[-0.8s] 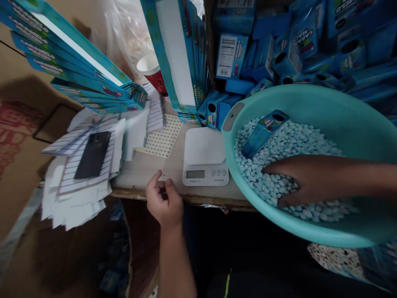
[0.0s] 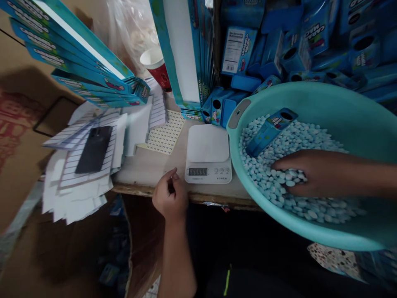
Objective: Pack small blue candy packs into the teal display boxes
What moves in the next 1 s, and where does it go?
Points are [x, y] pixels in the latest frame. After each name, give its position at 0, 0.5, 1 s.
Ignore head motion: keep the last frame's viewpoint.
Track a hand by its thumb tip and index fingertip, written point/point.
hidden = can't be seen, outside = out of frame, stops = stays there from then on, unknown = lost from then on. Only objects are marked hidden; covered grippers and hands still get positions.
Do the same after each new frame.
handful of small light blue candies: [289, 176] [295, 169] [298, 163]
right hand: [282, 186]/[272, 180] [279, 178]/[273, 175] [281, 172]/[274, 169]

